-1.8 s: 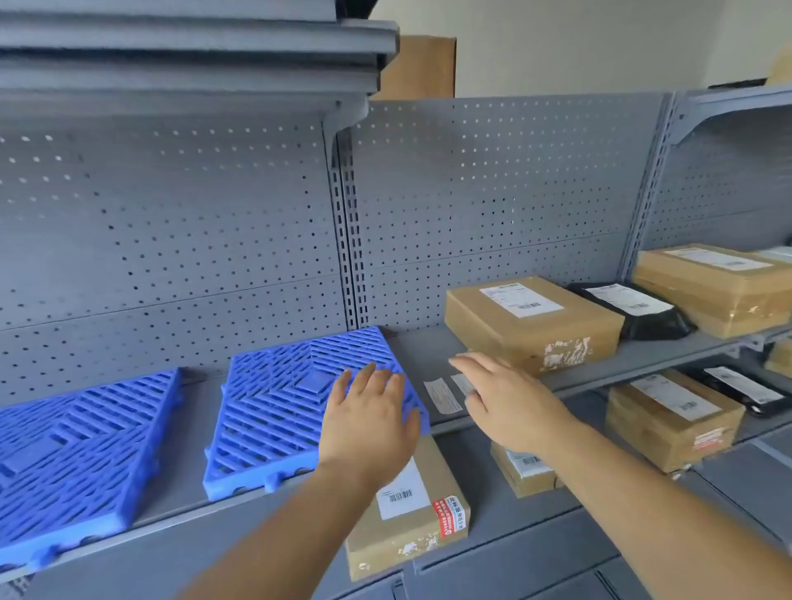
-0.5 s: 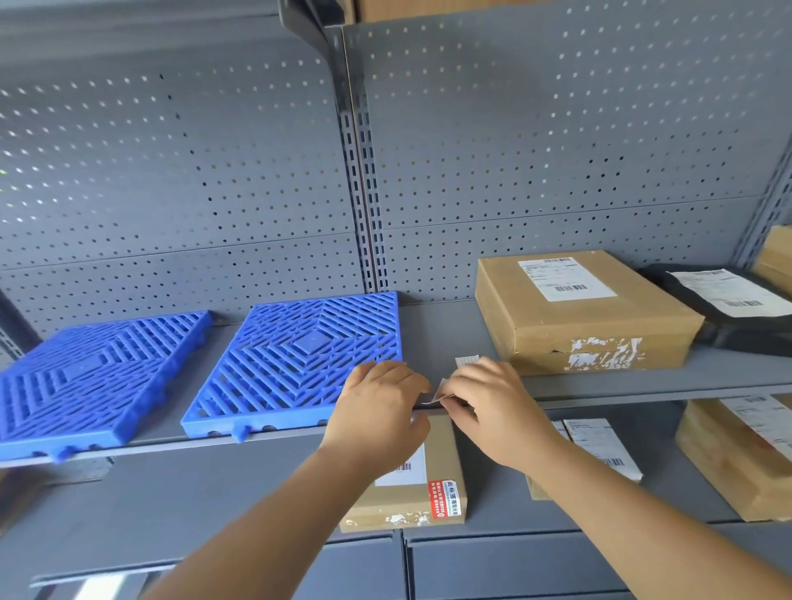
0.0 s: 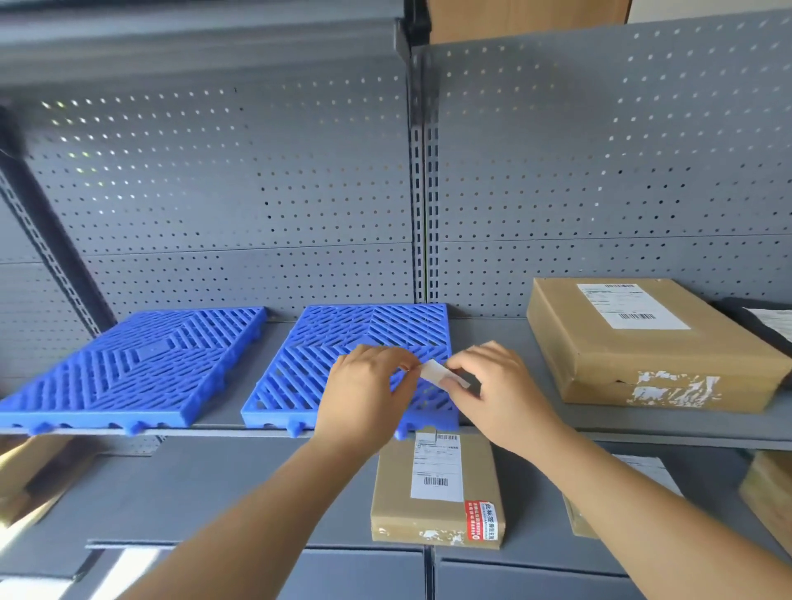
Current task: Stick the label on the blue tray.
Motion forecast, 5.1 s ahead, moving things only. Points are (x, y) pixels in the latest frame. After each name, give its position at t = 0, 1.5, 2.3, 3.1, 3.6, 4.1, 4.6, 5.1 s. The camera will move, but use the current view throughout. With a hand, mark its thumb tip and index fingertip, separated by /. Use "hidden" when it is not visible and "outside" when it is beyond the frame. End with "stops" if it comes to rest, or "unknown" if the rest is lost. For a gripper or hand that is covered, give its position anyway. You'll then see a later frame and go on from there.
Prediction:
white paper label: (441, 374) (100, 384) (87, 401) (97, 400) stops
white paper label: (521, 393) (521, 393) (521, 393) (521, 393) (521, 393) (521, 393) (521, 393) (530, 406)
left hand: (412, 371)/(413, 368) (60, 382)/(73, 382) (47, 409)/(58, 409) (68, 388)/(88, 378) (209, 370)/(226, 351) (434, 403)/(434, 381) (505, 432)/(513, 408) (507, 436)/(514, 415)
right hand: (444, 380)/(448, 380) (116, 383)/(115, 389) (94, 408)/(100, 416) (111, 393)/(128, 382) (257, 363)/(275, 351) (501, 396)/(499, 386) (549, 443)/(539, 415) (541, 440)/(534, 435)

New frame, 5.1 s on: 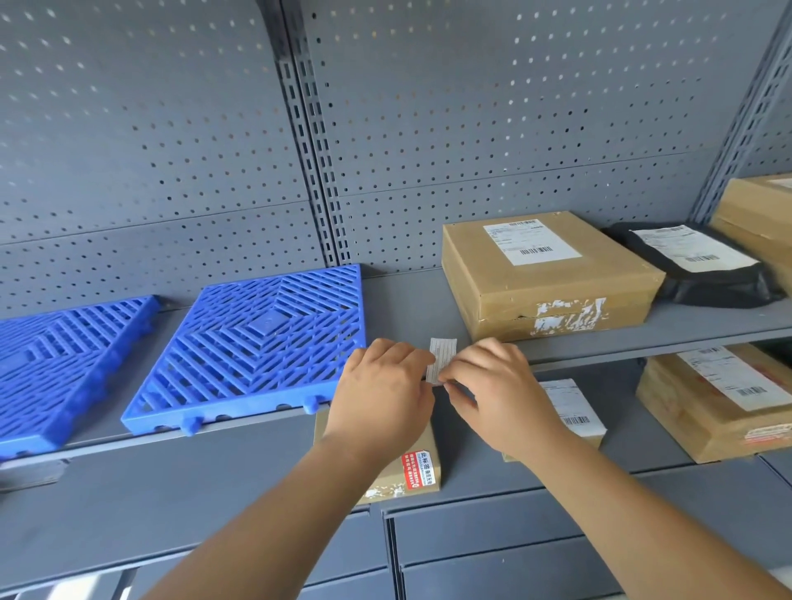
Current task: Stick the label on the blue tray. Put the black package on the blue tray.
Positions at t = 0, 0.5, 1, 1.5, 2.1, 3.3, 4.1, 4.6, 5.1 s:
white paper label: (442, 356) (404, 364) (309, 344) (260, 366) (256, 381) stops
left hand: (418, 390)/(424, 369) (394, 362)/(397, 363) (269, 346)/(271, 337) (211, 372)/(223, 370) (218, 397)/(223, 399) (244, 391)/(255, 375) (741, 420)/(716, 356) outside (741, 251)/(705, 223)
right hand: (452, 387)/(445, 384) (416, 362)/(410, 330) (326, 345)/(319, 345) (286, 364)/(278, 371) (268, 389)/(268, 391) (295, 387)/(304, 365) outside outside outside/(788, 226)

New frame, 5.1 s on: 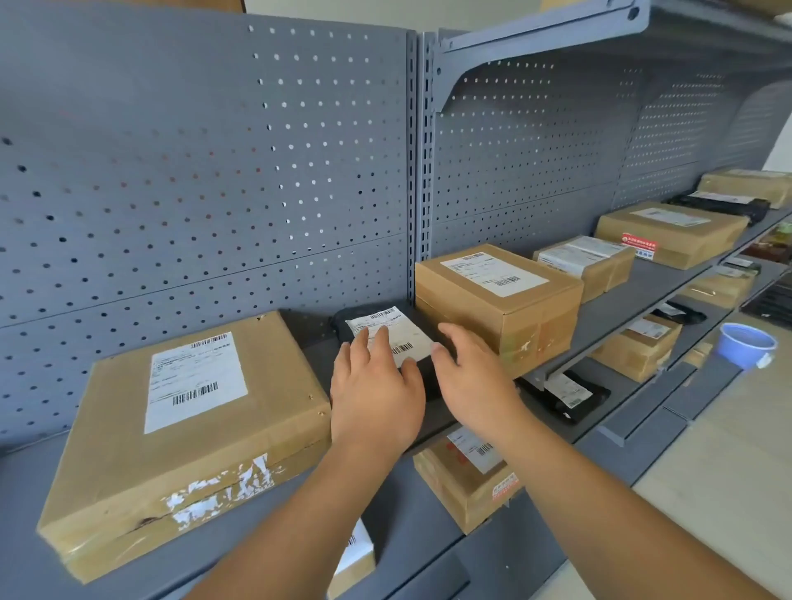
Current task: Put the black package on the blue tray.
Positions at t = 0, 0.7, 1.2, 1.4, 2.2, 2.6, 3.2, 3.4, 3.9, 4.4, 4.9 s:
black plastic package: (391, 343) (394, 347) (403, 325) (399, 312) outside hidden outside outside outside outside outside
left hand: (402, 354)/(377, 323) (389, 367)/(370, 354) (421, 343)/(406, 317) (418, 329)/(383, 302) outside unknown
right hand: (438, 340)/(440, 318) (430, 361)/(420, 335) (456, 337)/(447, 305) (461, 323)/(453, 292) outside unknown

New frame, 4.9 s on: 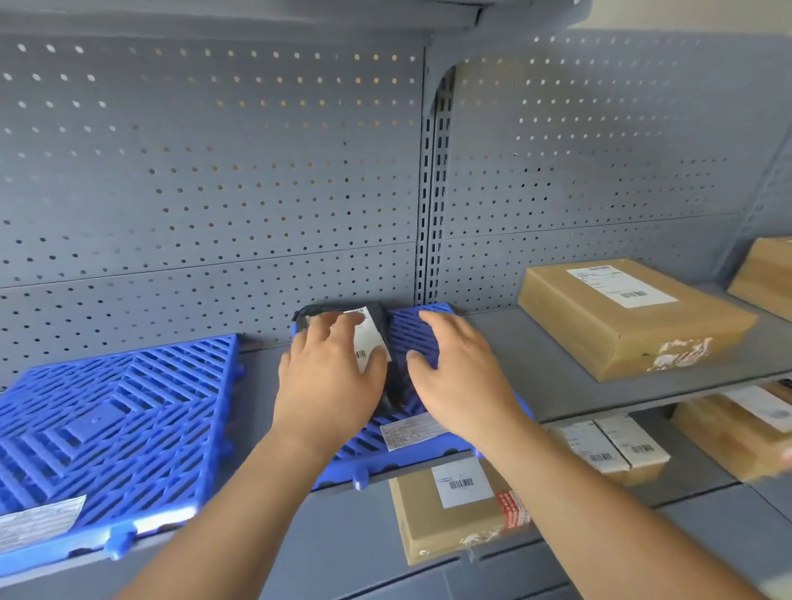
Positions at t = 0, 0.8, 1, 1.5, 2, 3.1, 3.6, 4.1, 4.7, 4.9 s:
left hand: (376, 346)/(357, 316) outside outside outside outside outside outside outside outside outside
right hand: (415, 348)/(422, 307) outside outside outside outside outside outside outside outside outside

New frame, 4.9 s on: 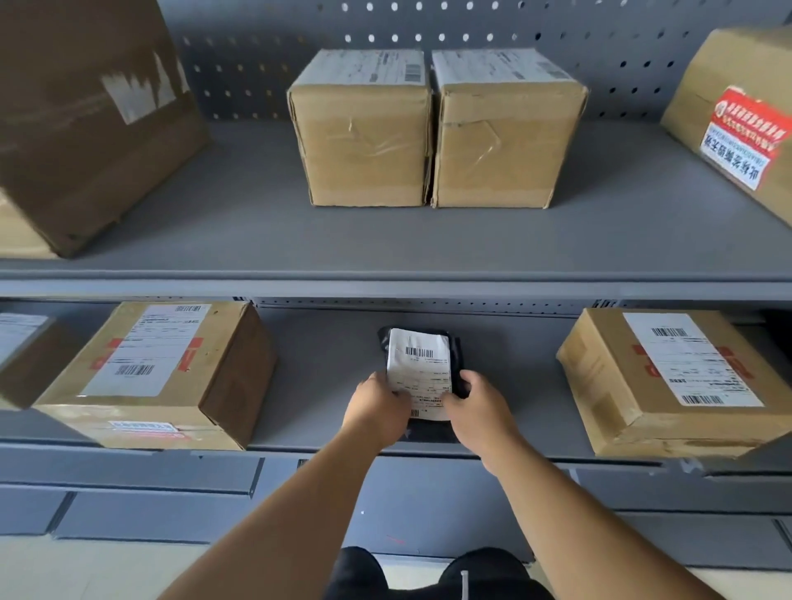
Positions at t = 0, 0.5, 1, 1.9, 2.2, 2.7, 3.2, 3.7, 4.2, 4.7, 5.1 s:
black plastic package: (421, 379) (402, 402) (351, 434) hidden hidden hidden hidden hidden outside outside outside
left hand: (396, 395)/(403, 391) (369, 406)/(369, 392) (308, 454)/(289, 430) unknown
right hand: (444, 394)/(456, 375) (446, 401)/(435, 409) (408, 417)/(409, 416) unknown

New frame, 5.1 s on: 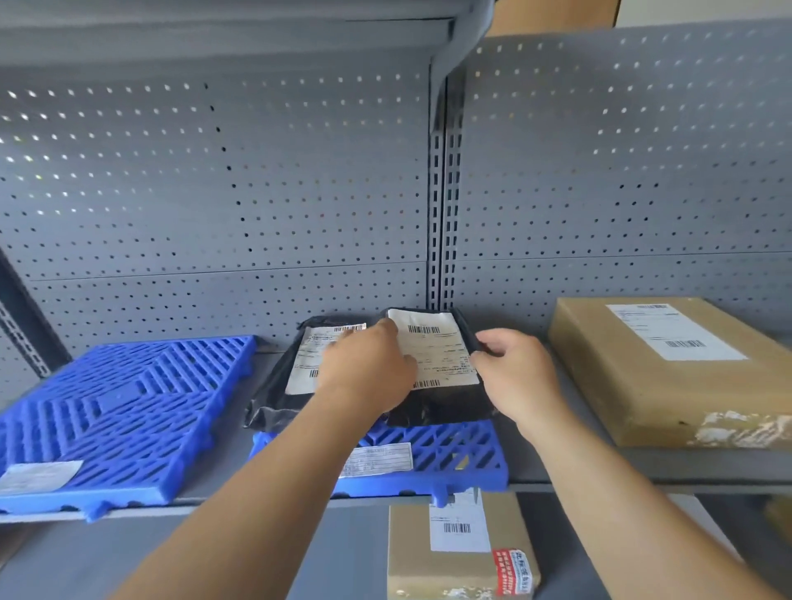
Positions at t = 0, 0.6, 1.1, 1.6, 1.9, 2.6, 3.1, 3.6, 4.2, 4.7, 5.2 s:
left hand: (400, 355)/(390, 332) (405, 368)/(396, 349) (491, 395)/(482, 353) outside outside unknown
right hand: (479, 353)/(474, 334) (465, 349)/(464, 324) (543, 394)/(548, 362) outside outside unknown

